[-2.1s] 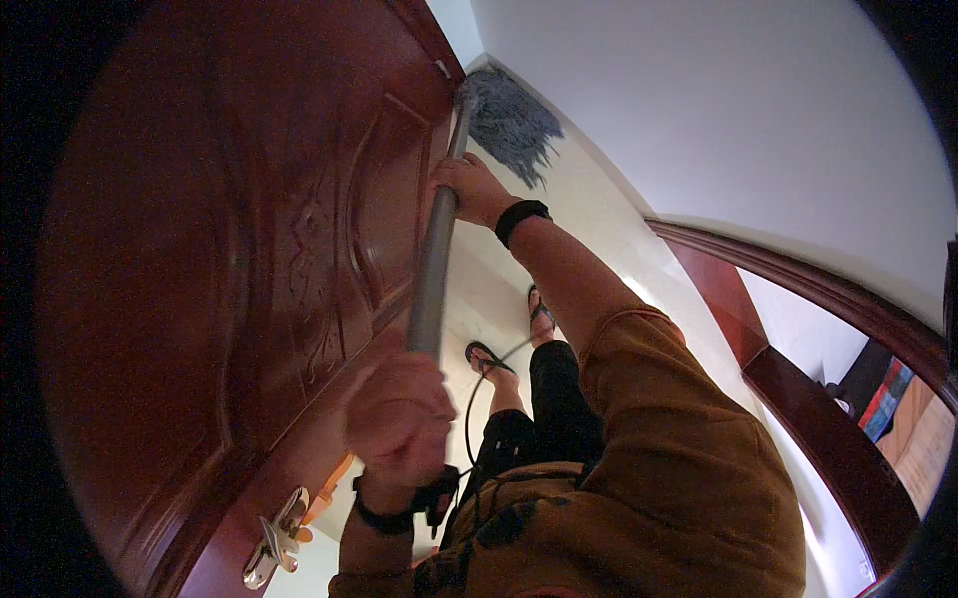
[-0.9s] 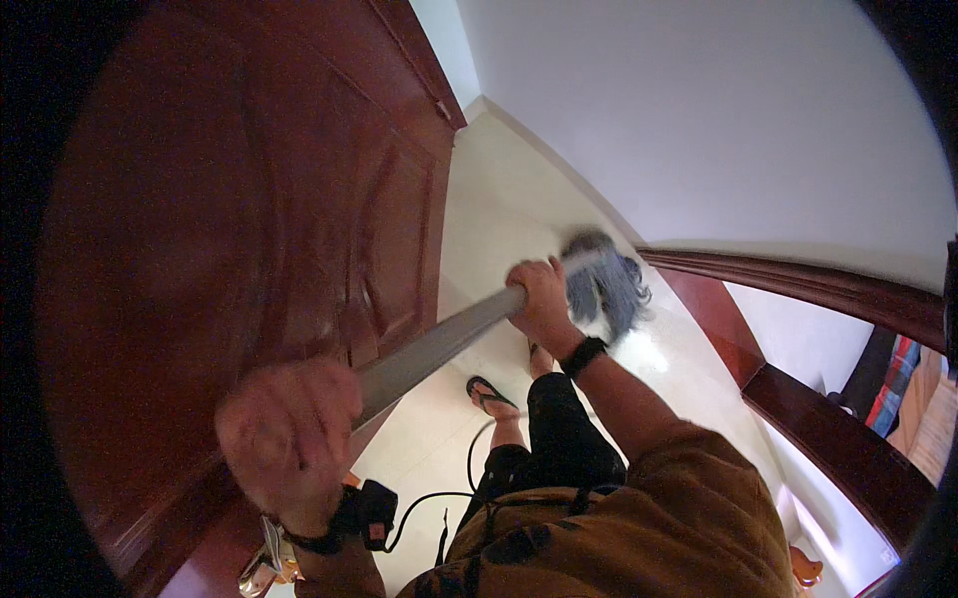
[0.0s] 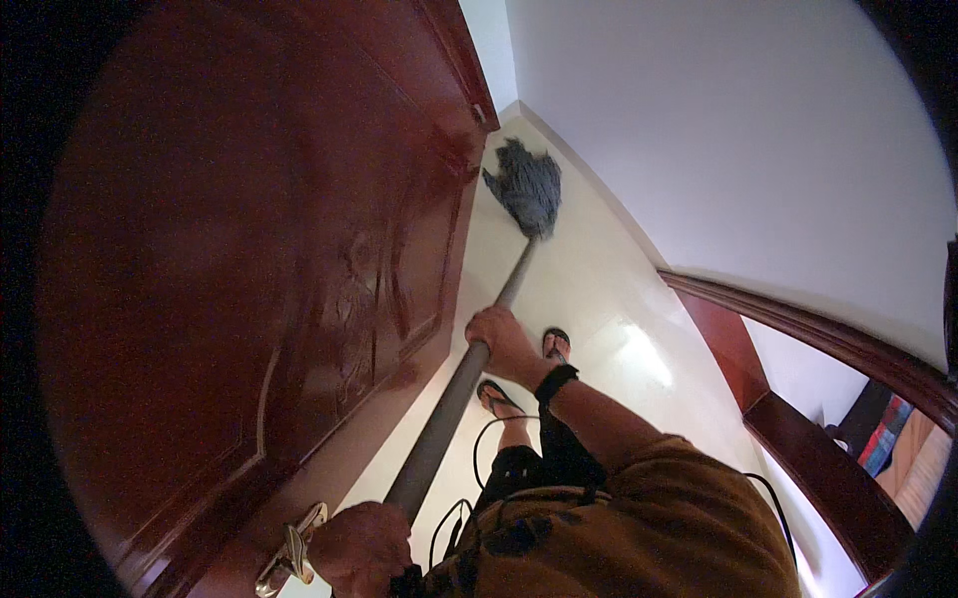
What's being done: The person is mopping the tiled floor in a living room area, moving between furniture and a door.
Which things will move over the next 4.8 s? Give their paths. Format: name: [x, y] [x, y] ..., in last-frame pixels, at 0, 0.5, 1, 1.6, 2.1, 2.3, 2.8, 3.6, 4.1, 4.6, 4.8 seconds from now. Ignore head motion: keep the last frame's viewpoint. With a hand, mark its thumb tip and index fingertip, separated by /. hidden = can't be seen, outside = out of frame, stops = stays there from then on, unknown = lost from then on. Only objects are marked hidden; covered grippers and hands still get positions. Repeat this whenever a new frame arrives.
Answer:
grey string mop with long handle: [507, 293] [505, 206] [513, 336] [553, 526] [621, 484] [661, 470] [702, 482] [698, 497] [699, 509] [678, 503] [674, 502]
dark red panelled door with brass handle: [284, 277] [284, 277] [284, 277] [284, 277] [284, 277] [284, 277] [256, 291] [388, 341] [800, 239] [856, 241] [873, 265]
left hand: [405, 558]/[404, 536] [477, 464]/[472, 467] [445, 587]/[449, 591] outside outside unknown
right hand: [475, 346]/[474, 337] [489, 247]/[484, 238] [463, 350]/[465, 337] [543, 469]/[545, 454] [617, 493]/[624, 476] [645, 477]/[650, 469] [684, 483]/[692, 475] [678, 497]/[687, 491] [689, 504]/[699, 499] [675, 501]/[686, 500] [667, 494]/[678, 494]

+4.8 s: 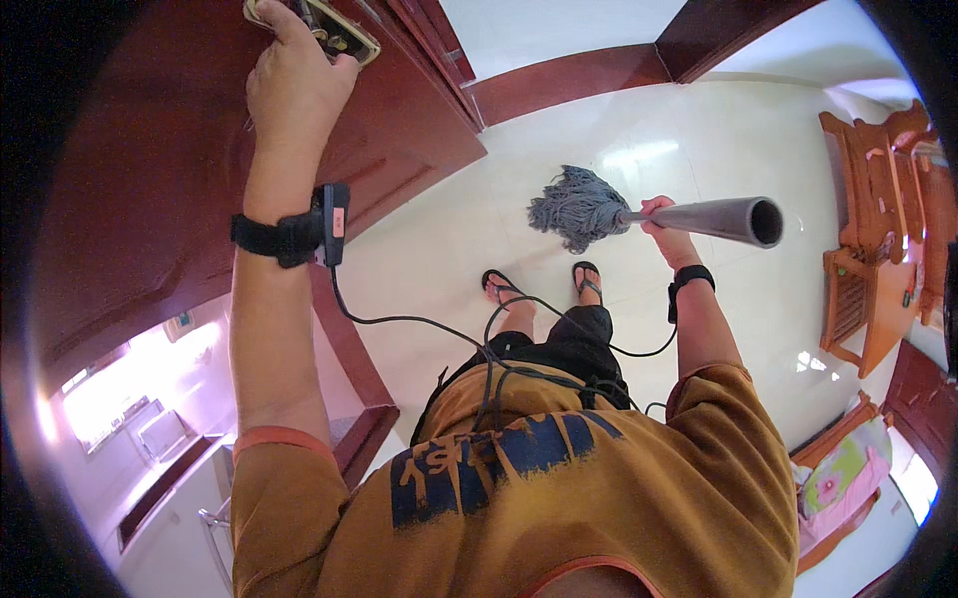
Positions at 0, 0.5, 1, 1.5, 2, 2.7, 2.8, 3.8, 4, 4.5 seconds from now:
grey string mop with long handle: [659, 217] [612, 219] [636, 222] [643, 269] [551, 416] [472, 472] [473, 467] [406, 441] [414, 475] [377, 464]
dark red panelled door with brass handle: [195, 172] [241, 182] stops
left hand: [349, 44]/outside [401, 100]/[356, 35] [640, 198]/[627, 206] [560, 171]/[524, 204] [556, 378]/[531, 383] [422, 462]/[412, 457] [400, 456]/[389, 451] [289, 448]/[273, 432] [372, 466]/[357, 461] [291, 449]/[280, 448]
right hand: [643, 222]/[646, 210] [609, 224]/[613, 205] [593, 220]/[593, 209] [567, 220]/[570, 214] [525, 355]/[531, 354] [460, 401]/[466, 403] [455, 394]/[461, 395] [395, 368]/[397, 366] [414, 420]/[417, 421] [376, 403]/[379, 403]

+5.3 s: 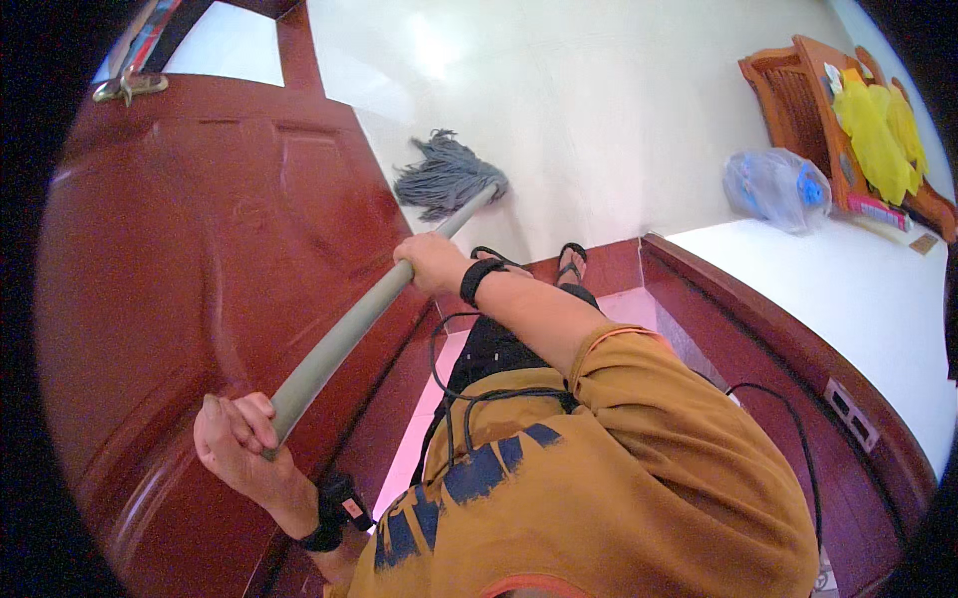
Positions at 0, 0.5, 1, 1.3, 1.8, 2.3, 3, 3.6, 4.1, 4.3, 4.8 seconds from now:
grey string mop with long handle: [449, 227] [644, 231] [628, 264] [505, 363] [463, 405] [568, 364] [452, 419] [527, 416] [620, 423] [617, 439] [521, 449]
left hand: [203, 396]/[229, 432] [564, 233]/[567, 255] [468, 386]/[479, 414] [373, 559]/[390, 569] [342, 575]/[363, 577] [460, 458]/[466, 478] outside [375, 576]/[396, 584] [573, 547]/[565, 553] [584, 543]/[574, 556] outside
right hand: [411, 271]/[405, 264] [634, 224]/[630, 217] [575, 269]/[572, 260] [467, 358]/[465, 352] [431, 401]/[424, 396] [564, 317]/[561, 311] [425, 388]/[422, 384] [484, 406]/[477, 401] [594, 356]/[595, 350] [593, 374]/[598, 370] [472, 421]/[469, 416]

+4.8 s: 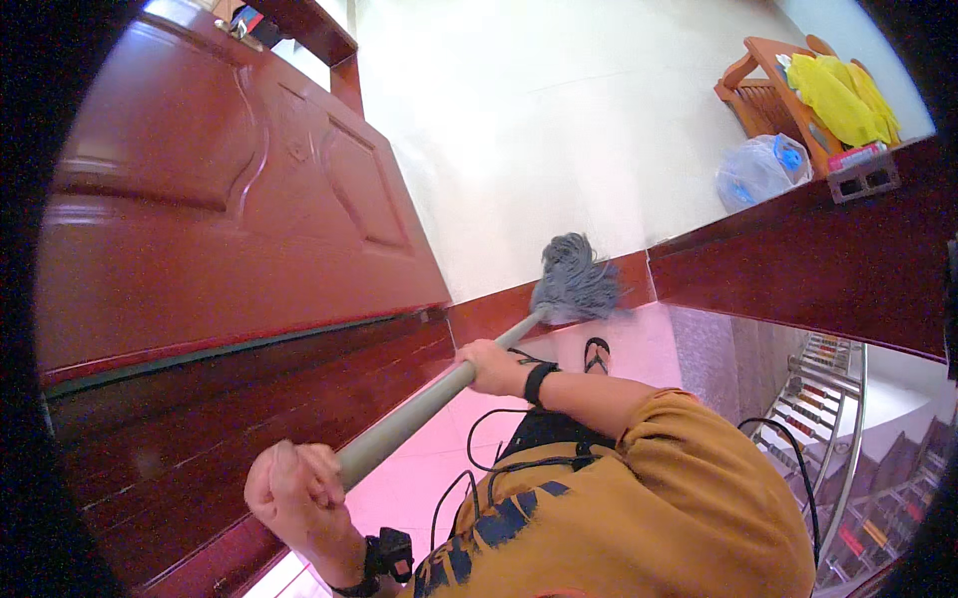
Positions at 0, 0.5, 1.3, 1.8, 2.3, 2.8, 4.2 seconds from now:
grey string mop with long handle: [504, 341] [454, 384] [592, 264] [550, 314] [522, 346] [450, 371] outside
left hand: [282, 442]/[308, 491] [375, 514]/[352, 486] unknown
right hand: [465, 374]/[462, 367] [452, 387]/[444, 378] [583, 269]/[576, 261] [541, 314]/[533, 307] [537, 361]/[524, 357] [486, 381]/[477, 378] outside

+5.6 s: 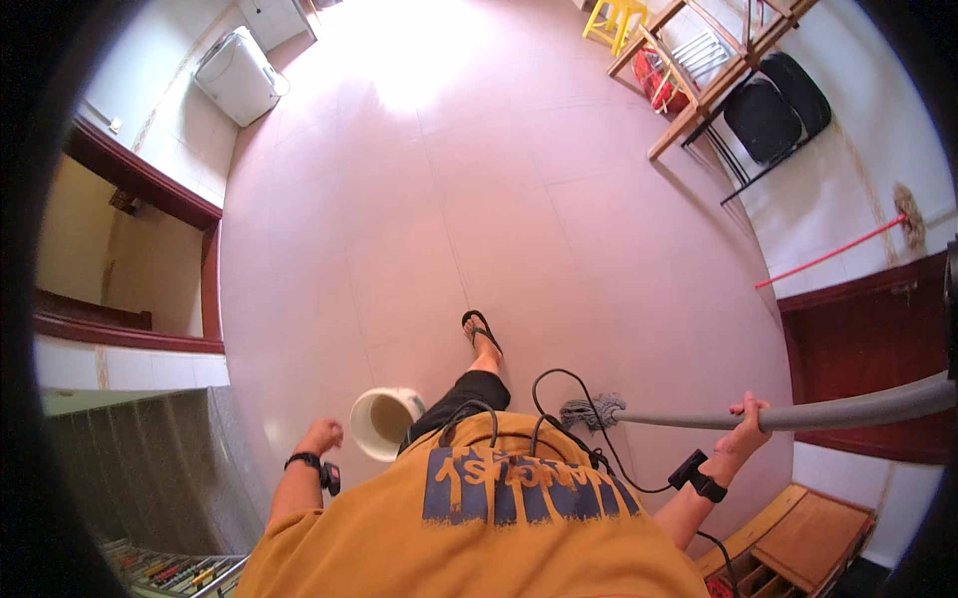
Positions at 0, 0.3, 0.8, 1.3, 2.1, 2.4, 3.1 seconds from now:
grey string mop with long handle: [718, 422] [731, 285] [655, 88] [577, 7] outside outside outside
left hand: [339, 426]/[342, 431] [345, 337]/[349, 344] [372, 185]/[373, 190] [346, 227]/[346, 236] [345, 107]/[347, 110] [337, 78]/[337, 81] [344, 29]/[345, 32]
right hand: [752, 392]/[751, 403] [764, 255]/[766, 266] [674, 62]/[678, 70] outside outside outside outside

